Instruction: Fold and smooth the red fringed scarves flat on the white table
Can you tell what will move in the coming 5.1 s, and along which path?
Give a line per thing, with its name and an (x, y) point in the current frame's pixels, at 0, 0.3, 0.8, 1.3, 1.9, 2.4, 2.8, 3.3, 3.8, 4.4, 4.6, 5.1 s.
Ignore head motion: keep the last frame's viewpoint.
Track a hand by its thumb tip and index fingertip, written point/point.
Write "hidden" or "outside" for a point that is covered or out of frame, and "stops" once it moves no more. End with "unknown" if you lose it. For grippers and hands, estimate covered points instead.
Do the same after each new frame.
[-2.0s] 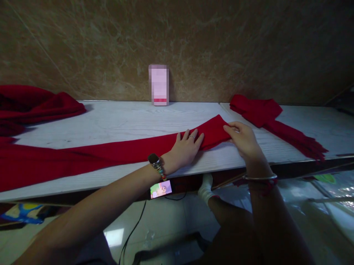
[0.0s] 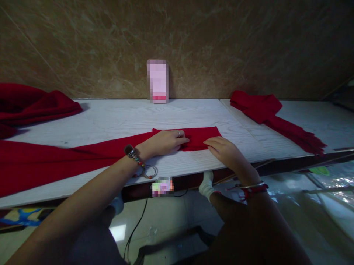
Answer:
red fringed scarf: (105, 153) (104, 153) (99, 154) (94, 155) (33, 162) stops
left hand: (180, 145)/(188, 142) (181, 144)/(189, 141) (181, 148)/(190, 146) (180, 151)/(193, 148) (183, 157)/(193, 150) (180, 150)/(190, 145) (181, 153)/(191, 147) (179, 147)/(184, 139) (178, 145)/(183, 136) (138, 149)/(145, 138) (122, 150)/(128, 140) (139, 144)/(144, 134)
right hand: (210, 146)/(200, 144) (213, 144)/(201, 142) (213, 144)/(205, 144) (213, 146)/(206, 148) (213, 142)/(206, 138) (219, 139)/(210, 136) (197, 136)/(192, 129) (204, 133)/(197, 126) (187, 126)/(182, 119) (185, 129)/(181, 123) (187, 127)/(183, 122) (198, 125)/(195, 121)

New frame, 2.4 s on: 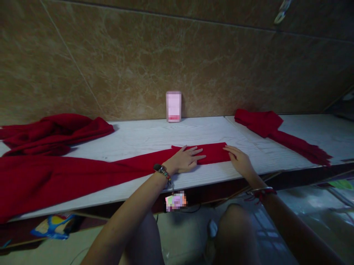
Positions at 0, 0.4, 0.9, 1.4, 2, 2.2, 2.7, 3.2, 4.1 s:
red fringed scarf: (117, 172) (117, 172) (117, 172) (117, 172) (117, 172) (117, 172) (117, 172) (117, 172) (130, 163)
left hand: (197, 163)/(204, 158) (197, 166)/(205, 160) (196, 160)/(199, 153) (194, 159)/(197, 151) (161, 162)/(165, 153) (147, 164)/(150, 155) (161, 159)/(163, 150) (153, 158)/(157, 150) (99, 167)/(109, 160)
right hand: (229, 153)/(220, 150) (210, 151)/(204, 145) (215, 147)/(208, 141) (199, 141)/(194, 135) (198, 144)/(193, 139) (199, 143)/(195, 139) (209, 141)/(205, 137) (213, 139)/(210, 135) (171, 160)/(162, 160)

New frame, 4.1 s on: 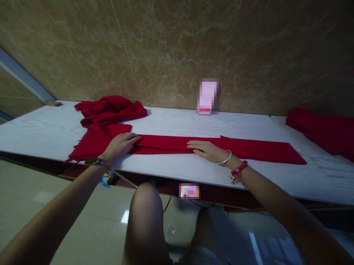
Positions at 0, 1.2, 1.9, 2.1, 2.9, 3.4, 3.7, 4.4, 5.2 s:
red fringed scarf: (158, 144) (171, 145) stops
left hand: (133, 142)/(141, 139) (161, 147)/(165, 140) (166, 148)/(169, 140) (165, 146)/(168, 138) stops
right hand: (193, 151)/(185, 149) (193, 153)/(186, 145) (191, 152)/(185, 143) (193, 149)/(188, 140) (203, 148)/(199, 137) (225, 146)/(221, 137) (231, 143)/(229, 134) (191, 149)/(186, 139) (193, 148)/(189, 138)

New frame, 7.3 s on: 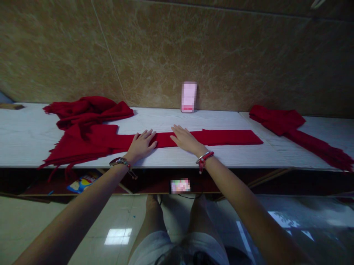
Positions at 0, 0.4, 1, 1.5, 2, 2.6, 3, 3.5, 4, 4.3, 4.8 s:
red fringed scarf: (160, 140) (160, 140) (160, 140) (160, 140) (162, 143) (163, 142) (160, 143) (156, 142) (158, 144) (164, 142) (169, 141)
left hand: (155, 142)/(155, 133) (155, 142)/(156, 134) (155, 141)/(155, 134) (154, 141)/(154, 134) (156, 140)/(166, 139) (174, 133)/(175, 133) (169, 135)/(167, 135) (165, 134)/(162, 135) (172, 135)/(172, 136) (181, 133)/(182, 133) (186, 134)/(184, 135)
right hand: (171, 138)/(171, 129) (174, 142)/(171, 134) (210, 135)/(210, 129) (173, 146)/(168, 138) (178, 146)/(171, 143) (181, 144)/(174, 145) (173, 145)/(171, 146) (171, 142)/(170, 146) (187, 144)/(184, 145) (192, 143)/(189, 145) (187, 143)/(185, 146)

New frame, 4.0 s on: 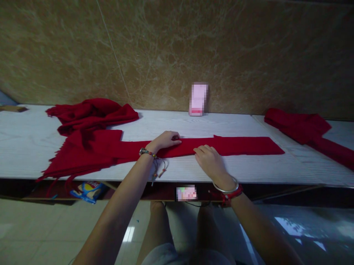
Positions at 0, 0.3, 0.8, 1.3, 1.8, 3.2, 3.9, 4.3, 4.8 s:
red fringed scarf: (165, 152) (172, 150) (177, 148) (191, 134) (202, 145) (207, 145) (208, 146) (205, 146) (205, 146)
left hand: (181, 142)/(180, 142) (190, 139)/(191, 139) (196, 140)/(193, 141) (215, 120)/(215, 122) (272, 127)/(269, 121) (239, 150)/(249, 147) (253, 158)/(250, 146) (252, 162)/(247, 148) (253, 162)/(249, 148)
right hand: (197, 152)/(194, 154) (202, 152)/(199, 153) (197, 152)/(195, 155) (224, 130)/(218, 135) (291, 133)/(282, 133) (281, 147)/(270, 142) (286, 142)/(273, 137) (250, 137)/(243, 132) (259, 134)/(258, 130)

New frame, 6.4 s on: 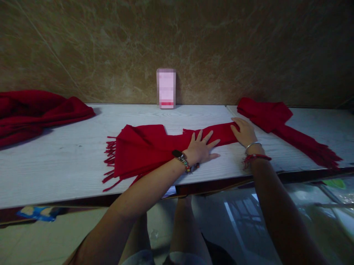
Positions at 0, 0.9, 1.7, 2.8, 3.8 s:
right hand: (232, 126)/(229, 119) (220, 130)/(214, 125) (220, 133)/(214, 128) (233, 125)/(230, 119) (209, 132)/(206, 124)

